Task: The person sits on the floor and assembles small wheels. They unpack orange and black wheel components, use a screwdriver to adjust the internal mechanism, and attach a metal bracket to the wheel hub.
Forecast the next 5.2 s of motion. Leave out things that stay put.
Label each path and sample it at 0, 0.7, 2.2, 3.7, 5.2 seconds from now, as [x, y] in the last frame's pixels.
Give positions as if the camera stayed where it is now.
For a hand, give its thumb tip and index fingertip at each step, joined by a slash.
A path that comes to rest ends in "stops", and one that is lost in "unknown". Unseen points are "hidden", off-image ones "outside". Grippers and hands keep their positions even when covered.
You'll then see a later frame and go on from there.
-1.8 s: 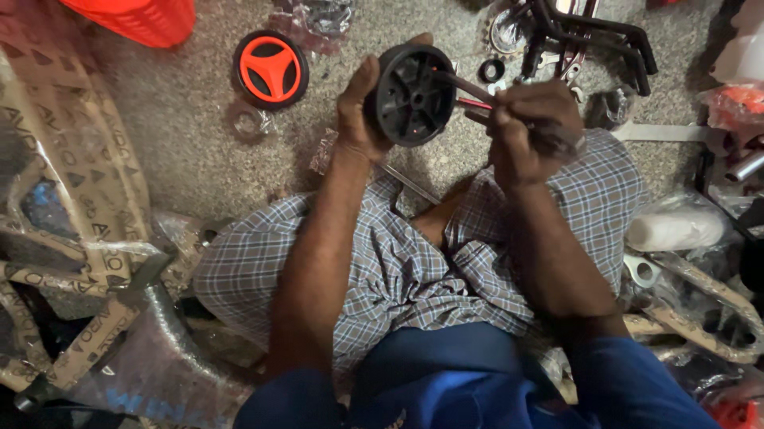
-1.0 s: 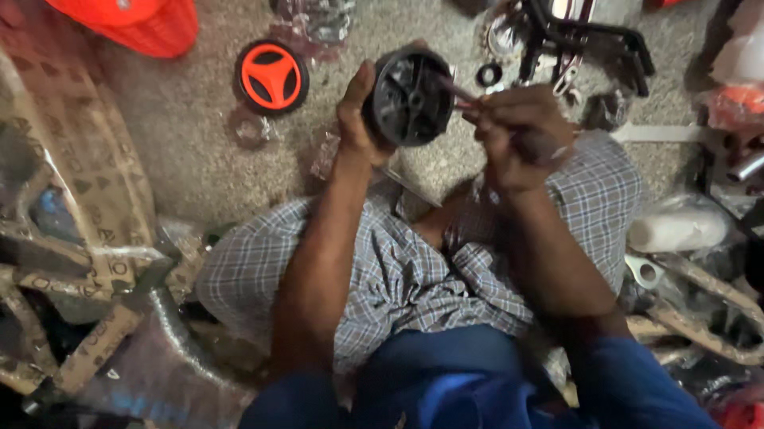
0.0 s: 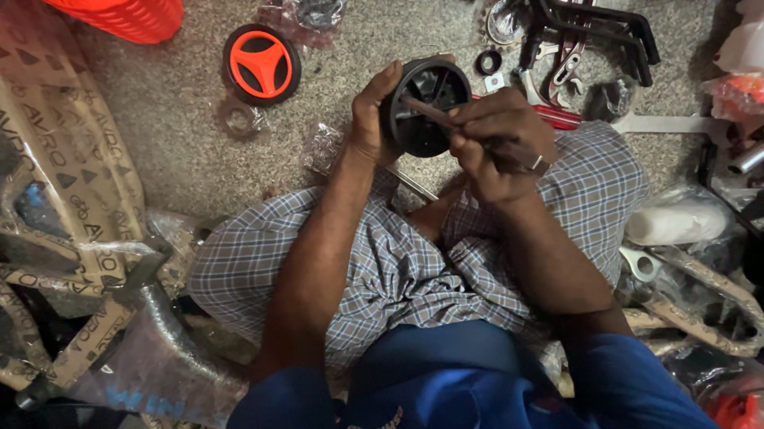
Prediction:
black plastic wheel: [427, 107] [426, 105] [425, 105] [384, 69] [368, 64]
metal pliers: [475, 136] [472, 144] [470, 146] [521, 91] [463, 152]
left hand: [388, 63]/[444, 64] [383, 63]/[441, 61] [387, 72]/[439, 59] [344, 61]/[374, 18] [313, 66]/[365, 22]
right hand: [462, 133]/[471, 126] [460, 142]/[463, 138] [453, 141]/[462, 138] [482, 82]/[487, 86] [459, 150]/[459, 140]

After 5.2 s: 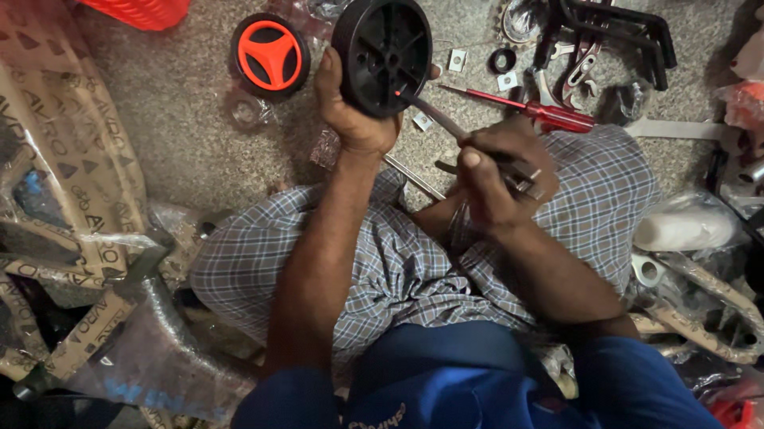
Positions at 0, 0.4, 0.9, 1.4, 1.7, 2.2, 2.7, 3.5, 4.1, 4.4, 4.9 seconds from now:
black plastic wheel: [384, 55] [387, 55] [374, 53] [440, 50] [537, 32] [561, 60] [578, 64] [586, 76] stops
black plastic wheel: [270, 55] [270, 55] [270, 55] [270, 55] [270, 55] [270, 55] [283, 29] [393, 60] [389, 66] [396, 66] [397, 70]
orange three-spoke hubcap: hidden hidden hidden [414, 64] [390, 85] [401, 131] stops
orange three-spoke hubcap: [269, 55] [269, 55] [269, 55] [269, 55] [269, 55] [269, 55] [267, 21] hidden hidden hidden hidden
metal pliers: [480, 151] [482, 146] [467, 136] [454, 120] [541, 73] [589, 46] [595, 69] [484, 145] [481, 144] [480, 152] [483, 162]
left hand: [327, 55]/[382, 10] [323, 51]/[379, 11] [315, 47]/[363, 5] [390, 58]/[396, 11] [393, 60]/[383, 49] [256, 38]/[222, 22] [298, 13]/outside [336, 51]/[382, 8] [338, 60]/[383, 7] [345, 64]/[392, 17] [341, 69]/[386, 10]
right hand: [476, 149]/[476, 139] [476, 147]/[479, 137] [457, 138]/[456, 131] [427, 113]/[440, 91] [522, 71]/[533, 62] [583, 49]/[588, 42] [573, 44]/[577, 36] [518, 151]/[491, 149] [514, 141]/[490, 151] [514, 162]/[491, 159] [512, 181]/[484, 171]

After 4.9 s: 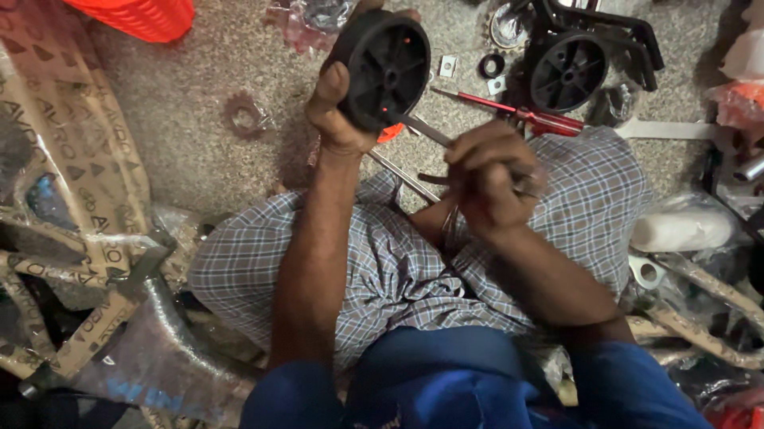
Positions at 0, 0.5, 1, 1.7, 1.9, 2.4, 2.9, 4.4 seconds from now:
metal pliers: [470, 157] [477, 162] [476, 156] [469, 155] [465, 157] [457, 145] [457, 154] [490, 156]
left hand: [332, 72]/[376, 16] [330, 65]/[377, 15] [330, 71]/[381, 11] [341, 77]/[390, 14] [336, 78]/[388, 16] [323, 60]/[371, 22] [331, 67]/[382, 19] [324, 48]/[384, 11]
right hand: [497, 175]/[472, 167] [498, 177]/[475, 171] [503, 168]/[477, 166] [494, 169]/[471, 169] [484, 166]/[465, 170] [477, 151]/[461, 158] [464, 161]/[452, 167] [517, 172]/[494, 169]

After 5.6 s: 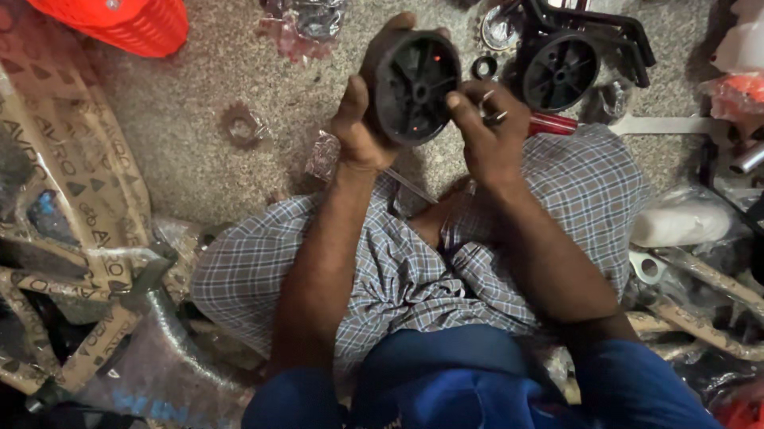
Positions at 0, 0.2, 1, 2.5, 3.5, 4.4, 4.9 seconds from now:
black plastic wheel: [414, 87] [440, 102] [366, 67] [406, 79] [380, 74] [366, 71] [300, 44]
metal pliers: [487, 113] [490, 96] [473, 158] [484, 119] [475, 157] [446, 172] [410, 194]
left hand: [356, 91]/[408, 31] [411, 84]/[457, 55] [306, 75]/[365, 24] [353, 83]/[397, 34] [327, 83]/[367, 35] [313, 79]/[347, 37] [254, 46]/outside
right hand: [456, 98]/[457, 100] [473, 81]/[480, 63] [494, 172]/[478, 152] [446, 104]/[447, 108] [509, 166]/[484, 149] [447, 176]/[441, 162] [396, 202]/[396, 192]

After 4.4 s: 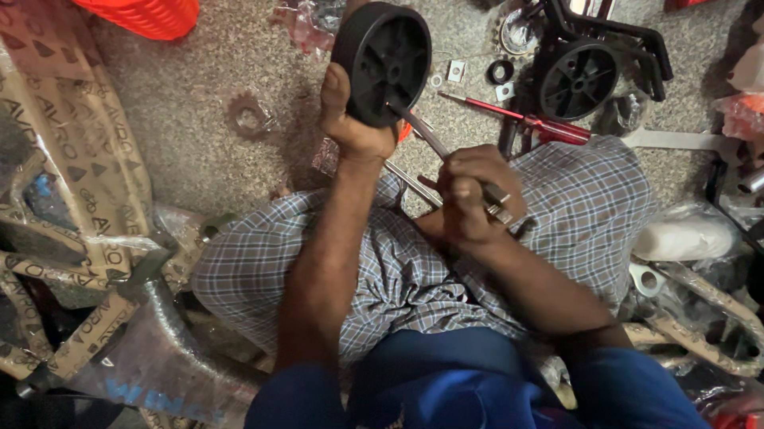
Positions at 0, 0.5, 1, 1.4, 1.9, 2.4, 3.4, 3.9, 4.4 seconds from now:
black plastic wheel: [383, 63] [316, 29] [413, 109] [438, 141] [511, 57] [397, 101] [366, 88] stops
orange three-spoke hubcap: hidden hidden [389, 115] [418, 151] [312, 90] [303, 110] stops
metal pliers: [460, 173] [417, 193] stops
black bent metal bracket: [609, 26] [609, 26] [609, 26] [609, 26] [609, 26] [609, 26] outside [361, 88] [380, 84]
left hand: [328, 68]/[365, 27] [269, 29]/outside [421, 125]/[397, 76] [419, 146]/[417, 105] [315, 87]/[295, 77] [389, 76]/[378, 56] [342, 56]/[332, 48] [370, 66]/[398, 64] [412, 76]/[394, 82]
right hand: [463, 176]/[456, 162] [402, 200]/[403, 189] [445, 120]/[430, 89] [456, 126]/[432, 75] [572, 42]/outside [419, 85]/[426, 43] outside [487, 50]/[490, 32] [445, 72]/[450, 66]

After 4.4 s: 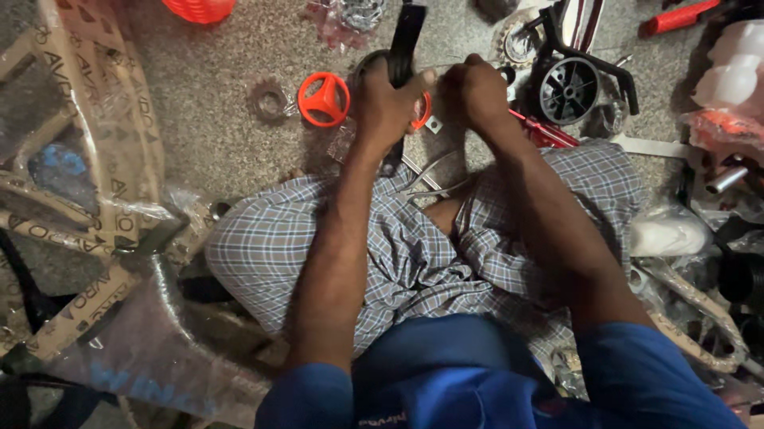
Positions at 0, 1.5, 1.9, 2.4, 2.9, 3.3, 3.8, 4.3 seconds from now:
black plastic wheel: [567, 89] [567, 89] [567, 89] [567, 89] [567, 89] [567, 89] [567, 92] [565, 53]
black bent metal bracket: [399, 81] [386, 95] [394, 93] [415, 107] [416, 110] [416, 107] [417, 112] [417, 116]
small metal washer: hidden hidden hidden [468, 43] [440, 51] [429, 59] hidden hidden
left hand: [428, 75]/[411, 81] [402, 66]/[388, 72] [413, 68]/[400, 73] [435, 88]/[418, 89] [435, 92]/[423, 89] [436, 95]/[425, 89] stops
right hand: [447, 85]/[451, 81] [446, 76]/[446, 73] [444, 70]/[448, 63] [465, 41]/[463, 35] [441, 52]/[447, 43] [438, 54]/[441, 48] [592, 90]/[610, 83] [593, 59]/[614, 37]

